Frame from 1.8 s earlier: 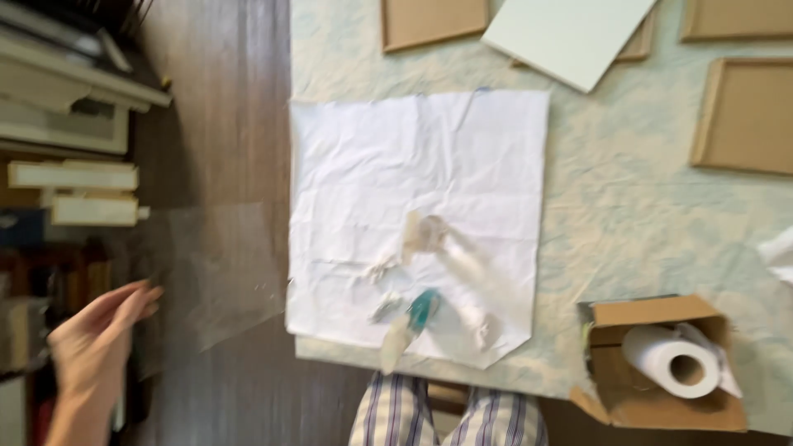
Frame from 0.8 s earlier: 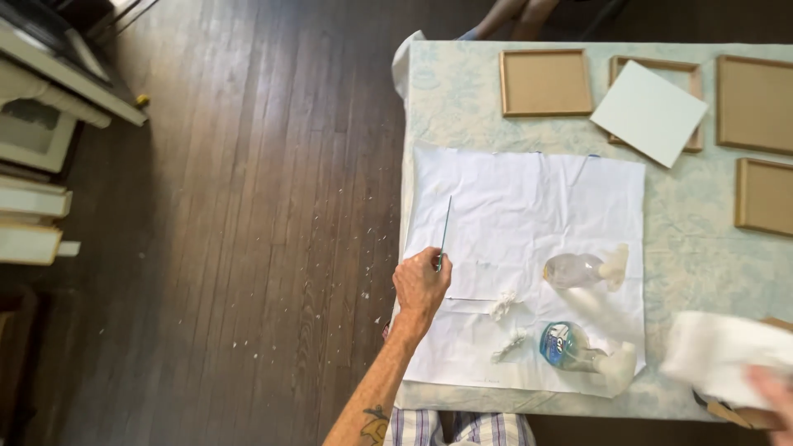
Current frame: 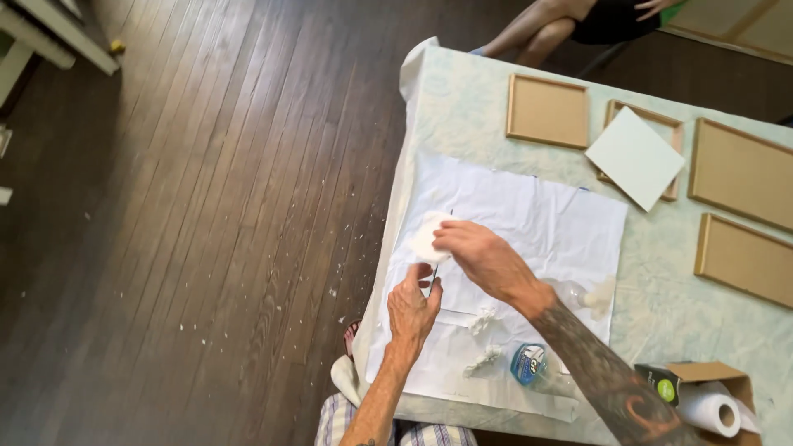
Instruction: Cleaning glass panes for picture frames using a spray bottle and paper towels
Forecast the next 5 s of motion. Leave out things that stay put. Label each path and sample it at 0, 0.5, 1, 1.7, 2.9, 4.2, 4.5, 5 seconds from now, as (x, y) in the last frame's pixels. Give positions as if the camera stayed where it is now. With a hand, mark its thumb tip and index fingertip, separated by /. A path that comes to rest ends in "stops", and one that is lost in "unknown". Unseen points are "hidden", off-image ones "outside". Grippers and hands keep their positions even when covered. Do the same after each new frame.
clear glass pane: (441, 251) (437, 251) (428, 285) (393, 267) (386, 265) (399, 271) (401, 272) (388, 265)
folded white paper towel: (430, 238) (415, 267) (390, 265) (370, 267) (360, 260) (364, 257) (370, 256) (361, 255)
blue Cif spray bottle: (537, 368) (537, 368) (537, 368) (546, 383) (444, 368) (562, 389) (560, 374) (550, 370)
left hand: (439, 280)/(428, 268) (438, 282)/(411, 255) (407, 272)/(406, 260) (371, 251)/(375, 256) (329, 226)/(360, 245) (341, 226)/(368, 248) (350, 224)/(370, 247) (335, 220)/(358, 246)
right hand: (458, 249)/(439, 243) (441, 266)/(421, 254) (609, 437)/(600, 431) (565, 372)/(580, 373) (432, 333)/(439, 324) (586, 384)/(596, 374) (571, 368)/(591, 361) (478, 357)/(498, 358)

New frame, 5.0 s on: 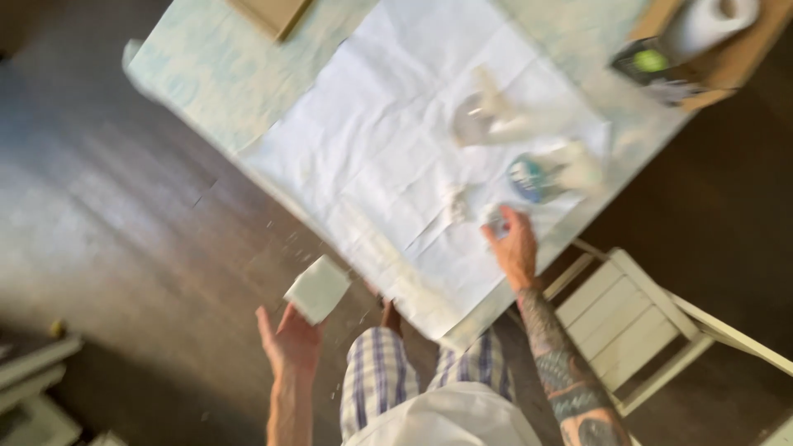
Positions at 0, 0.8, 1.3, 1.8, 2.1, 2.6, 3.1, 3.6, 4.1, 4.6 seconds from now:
folded white paper towel: (317, 290) (335, 272) (315, 291) (323, 280) (325, 287) (324, 289) (324, 286) stops
stained twisted paper towel wad: (494, 221) (262, 267) (299, 257) (310, 291) (384, 235) (393, 243) (392, 247) (356, 268) (333, 244) (332, 212)
right hand: (487, 232)/(501, 212) (279, 271)/(268, 262) (304, 263)/(299, 257) (359, 250)/(351, 243) (384, 249)/(378, 244) (396, 256)/(386, 249) (396, 255)/(386, 245) (365, 278)/(347, 273) (342, 257)/(330, 245) (338, 223)/(328, 218)

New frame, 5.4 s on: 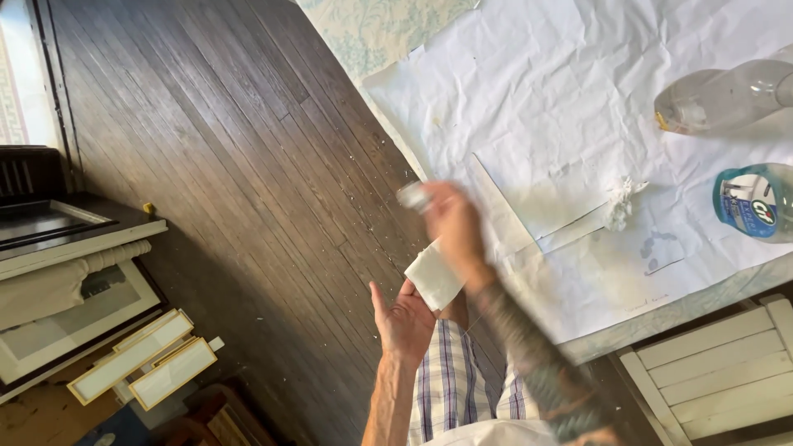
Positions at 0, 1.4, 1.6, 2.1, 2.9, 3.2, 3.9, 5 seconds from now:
clear glass pane: (456, 250) (444, 241) (439, 241) (439, 242) (440, 245) (446, 245) (444, 242) (442, 239)
folded white paper towel: (434, 276) (399, 253) (394, 254) (393, 255) (391, 256) (396, 256) (396, 254) (390, 252)
stained twisted paper towel wad: (413, 196) (536, 220) (549, 220) (557, 186) stops
large crumpled white paper towel: outside outside outside outside (559, 289) (486, 210) (454, 208) (387, 184)
left hand: (366, 282)/(420, 265) (373, 266)/(378, 246) (370, 268)/(377, 251) unknown
right hand: (433, 205)/(419, 191) (540, 218)/(540, 205) (560, 215)/(551, 197) (745, 267)/(738, 261) (571, 297)/(577, 281) (491, 221)/(490, 208) (457, 213)/(446, 205) (419, 197)/(412, 182)

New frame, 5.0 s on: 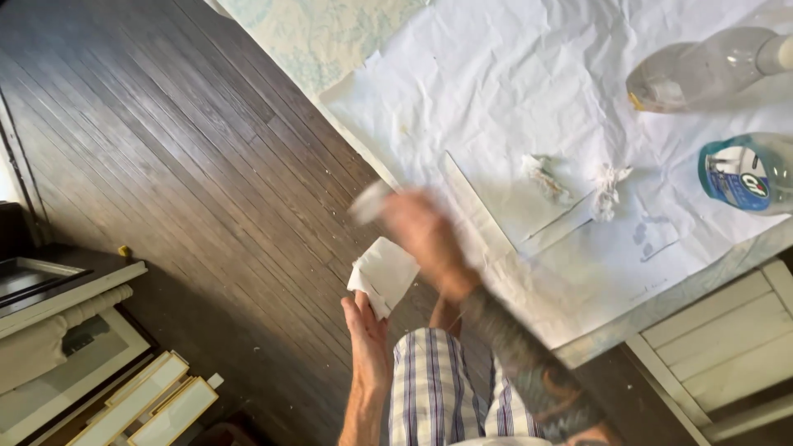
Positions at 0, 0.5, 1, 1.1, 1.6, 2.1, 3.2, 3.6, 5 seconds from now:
clear glass pane: (436, 254) (436, 260) (444, 260) (441, 251) (443, 253) (452, 261) (458, 254) (453, 250) (453, 245)
folded white paper towel: (383, 275) (375, 289) (390, 285) (383, 290) (390, 273) (401, 281) (404, 270) (397, 270) (392, 267)
large crumpled white paper towel: (370, 202) (333, 232) (388, 224) (360, 261) (384, 299) (454, 272) (507, 258) (412, 312) (382, 201)
left hand: (344, 305)/(377, 272) (347, 307)/(374, 268) (342, 307)/(380, 269) (340, 304)/(382, 266) (345, 293)/(389, 265) (364, 286)/(388, 260) (389, 270)/(384, 258) (394, 270)/(377, 257) (355, 288)/(380, 256)
right hand: (406, 211)/(396, 197) (378, 231)/(350, 229) (403, 243)/(400, 244) (398, 253)/(387, 251) (425, 298)/(415, 281) (478, 282)/(465, 279) (498, 279)/(485, 271) (447, 309)/(431, 297) (415, 225)/(392, 214)

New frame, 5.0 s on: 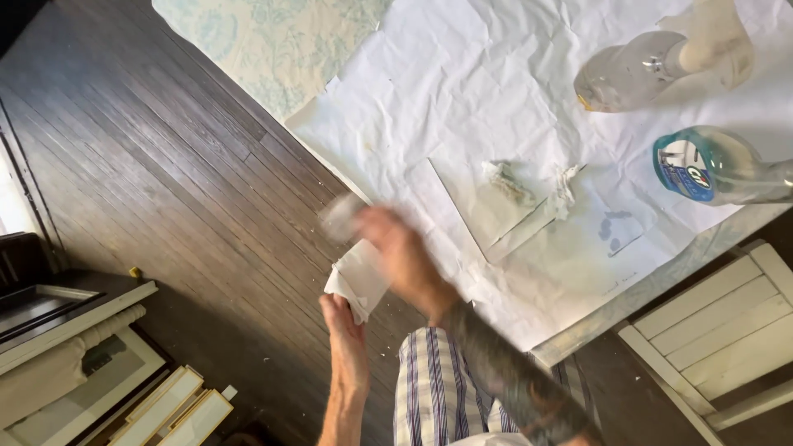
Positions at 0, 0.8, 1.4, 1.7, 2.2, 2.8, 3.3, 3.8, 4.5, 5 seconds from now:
clear glass pane: (415, 254) (423, 256) (380, 286) (458, 268) (467, 277) (446, 295) (446, 305) (436, 292) (418, 287) (413, 295)
folded white paper towel: (358, 279) (365, 286) (374, 290) (479, 291) (465, 303) (445, 326) (430, 338) (422, 327) (406, 321) (404, 327)
blue Cif spray bottle: (712, 166) (712, 166) (712, 166) (712, 166) (712, 166) (712, 166) (712, 166) (712, 166) (726, 164) (734, 164)
large crumpled white paper towel: (342, 218) (611, 279) (595, 266) stops
left hand: (320, 303)/(348, 269) (359, 297)/(359, 288) (370, 311)/(375, 300) (446, 306)/(464, 303) (437, 322)/(458, 317) (411, 354)/(434, 313) (420, 351)/(438, 337) (406, 337)/(423, 321) (388, 328)/(408, 328) (375, 338)/(405, 322)
right hand: (374, 238)/(349, 231) (625, 292)/(623, 277) (621, 307)/(620, 291) (565, 318)/(569, 278) (470, 371)/(504, 275) (439, 379)/(464, 296) (728, 265)/(775, 252) (773, 236)/outside (752, 171)/(755, 163) (648, 266)/(694, 207)

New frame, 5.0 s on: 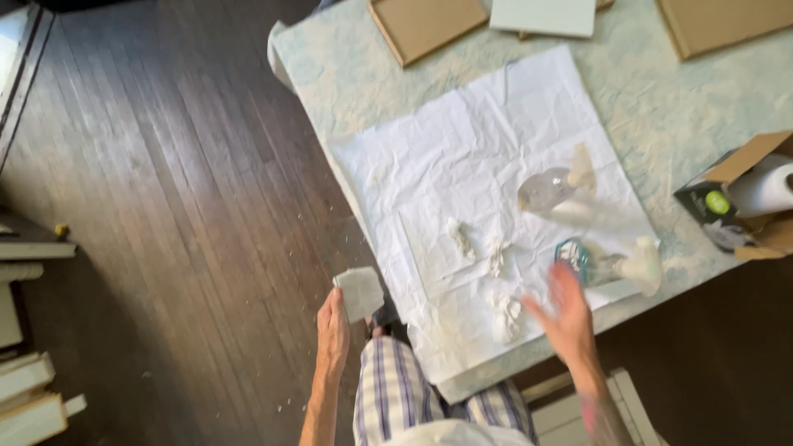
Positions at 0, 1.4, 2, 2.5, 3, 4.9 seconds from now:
clear glass pane: (374, 270) (364, 274) (362, 269) (365, 265) (359, 261) (370, 261)
clear spray bottle: (551, 188) (471, 340) (532, 350) (528, 182) stops
small crumpled white paper towel: (497, 256) (497, 256) (497, 256) (497, 256) (497, 256) (402, 232)
left hand: (336, 288)/(358, 293) (298, 293)/(343, 280) (299, 290)/(343, 279) (304, 277)/(345, 275) (302, 271)/(343, 274) (290, 278)/(345, 274)
right hand: (533, 291)/(565, 266) (442, 341)/(451, 340) (505, 351)/(503, 341) (520, 166)/(523, 162) (504, 237)/(515, 228) (395, 244)/(392, 233)

